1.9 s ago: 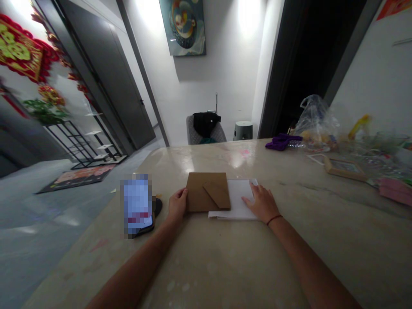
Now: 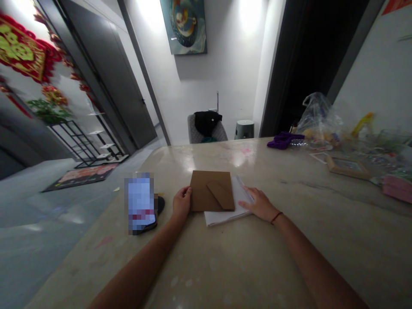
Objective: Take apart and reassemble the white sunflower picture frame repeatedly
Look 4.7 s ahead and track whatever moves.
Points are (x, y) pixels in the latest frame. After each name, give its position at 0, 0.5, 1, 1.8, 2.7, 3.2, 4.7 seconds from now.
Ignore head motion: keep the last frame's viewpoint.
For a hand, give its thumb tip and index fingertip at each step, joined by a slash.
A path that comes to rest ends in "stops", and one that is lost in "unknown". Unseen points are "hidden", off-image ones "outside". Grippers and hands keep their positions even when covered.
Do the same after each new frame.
brown backing board with stand: (212, 191) (205, 186) (200, 181) (201, 182) (201, 182) (193, 179) hidden
white picture frame: (229, 212) (228, 203) (227, 202) (229, 205) (234, 202) (235, 202) (245, 197)
sunflower print with white back: (238, 200) (228, 203) (228, 203) (229, 205) (234, 202) (235, 202) (247, 195)
left hand: (191, 188)/(194, 188) (184, 188)/(187, 188) (179, 189)/(182, 187) (180, 190)/(182, 189) (181, 190)/(182, 189) (174, 191)/(176, 190) unknown
right hand: (241, 201)/(241, 187) (241, 209)/(242, 193) (237, 203)/(243, 192) (233, 179)/(237, 180) (239, 175)/(238, 175) (205, 201)/(207, 182) (219, 192)/(218, 184)

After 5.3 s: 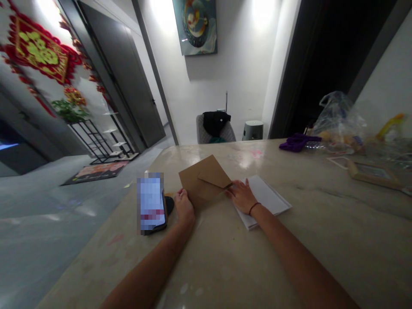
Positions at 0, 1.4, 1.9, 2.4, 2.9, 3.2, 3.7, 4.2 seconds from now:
brown backing board with stand: (205, 181) (287, 180) (281, 182) stops
white picture frame: (258, 202) (251, 201) (236, 201) (227, 199) (225, 206) stops
sunflower print with white back: (260, 200) (251, 201) (236, 201) (227, 198) (222, 195) (222, 194) (224, 199) (224, 202)
left hand: (184, 191)/(185, 189) (239, 228)/(236, 224) (219, 220)/(217, 223) (208, 208)/(206, 197) (202, 200)/(202, 192) (204, 201)/(202, 193) (207, 208)/(202, 193) (214, 215)/(209, 203)
right hand: (226, 192)/(225, 191) (312, 182)/(308, 178) (268, 184)/(266, 187) (246, 197)/(243, 193) (244, 199)/(241, 192) (247, 194)/(241, 192) (240, 203)/(242, 192) (237, 194)/(240, 192)

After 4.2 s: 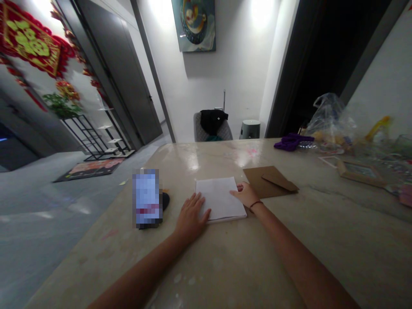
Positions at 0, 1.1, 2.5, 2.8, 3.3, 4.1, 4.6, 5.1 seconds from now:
sunflower print with white back: (219, 198) (248, 183) (272, 195) stops
left hand: (208, 211)/(205, 200) (209, 212)/(203, 197) (201, 212)/(199, 195) (201, 211)/(201, 193) (196, 200)/(193, 186) (198, 204)/(195, 193) stops
right hand: (232, 191)/(235, 189) (267, 167)/(267, 166) (219, 195)/(224, 183) (220, 194)/(224, 184) (224, 184)/(225, 175) (231, 182)/(229, 181) (231, 180)/(228, 179) (228, 186)/(226, 183)

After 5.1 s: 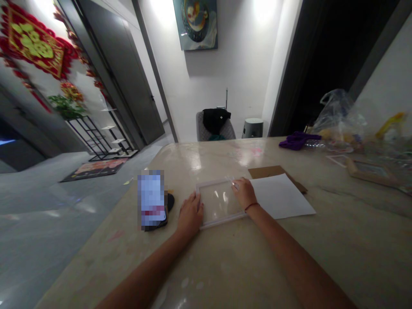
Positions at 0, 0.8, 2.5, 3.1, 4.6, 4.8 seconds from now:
sunflower print with white back: (280, 196) (280, 196) (282, 195) (278, 167) (197, 173) (203, 176)
left hand: (201, 204)/(200, 195) (202, 204)/(200, 194) (196, 197)/(199, 194) (201, 199)/(205, 196) (198, 194)/(201, 192) (199, 195)/(199, 193)
right hand: (233, 186)/(230, 183) (222, 196)/(224, 181) (281, 190)/(291, 184) (278, 157)/(277, 155) (216, 184)/(219, 185) (224, 176)/(226, 177)

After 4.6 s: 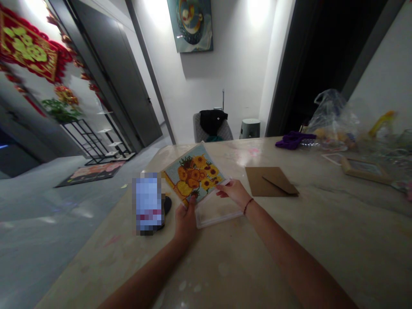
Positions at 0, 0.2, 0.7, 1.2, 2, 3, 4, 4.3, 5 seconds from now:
brown backing board with stand: (270, 181) (270, 181) (270, 181) (270, 181) (270, 181) (269, 181) (218, 196) (216, 201) (218, 202)
white picture frame: (220, 203) (220, 203) (220, 203) (222, 206) (221, 202) (221, 201) (220, 220) (218, 223) (219, 225)
sunflower print with white back: (194, 175) (200, 178) (209, 182) (221, 193) (220, 200) (219, 200) (219, 200) hidden hidden
left hand: (195, 196)/(198, 193) (196, 197)/(197, 195) (193, 195)/(193, 195) (198, 201)/(191, 192) (199, 203)/(196, 194) (198, 204)/(197, 196) (194, 200)/(197, 193) (197, 203)/(198, 194) (201, 203)/(203, 195)
right hand: (213, 186)/(217, 187) (221, 177)/(223, 178) (227, 177)/(228, 177) (234, 188)/(235, 189) (231, 196)/(229, 182) (261, 179)/(270, 172) (224, 190)/(225, 190) (221, 194)/(223, 195) (221, 197)/(222, 199)

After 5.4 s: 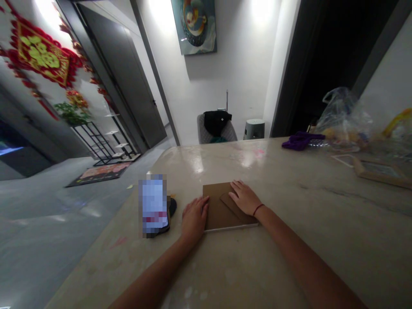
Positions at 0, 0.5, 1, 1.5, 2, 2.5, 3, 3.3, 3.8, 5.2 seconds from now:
brown backing board with stand: (227, 205) (224, 205) (226, 204) (227, 198) (225, 192) (227, 188) (227, 188) (227, 186) (238, 182) hidden
white picture frame: (229, 227) (225, 228) (225, 228) (222, 219) (220, 212) (224, 205) (224, 205) (228, 203) (245, 201) (224, 196)
left hand: (206, 205)/(208, 198) (206, 206)/(208, 199) (205, 206)/(208, 198) (205, 206)/(208, 199) (208, 207)/(210, 198) (200, 201)/(199, 185) (199, 203)/(202, 188) (207, 205)/(207, 201) (215, 213)/(220, 211) (214, 212)/(203, 195)
right hand: (229, 192)/(229, 183) (219, 200)/(218, 189) (216, 198)/(215, 189) (227, 221)/(226, 199) (229, 212)/(226, 201) (236, 197)/(234, 183) (265, 192)/(264, 178) (248, 191)/(247, 192) (248, 192)/(254, 185) (237, 214)/(240, 195)

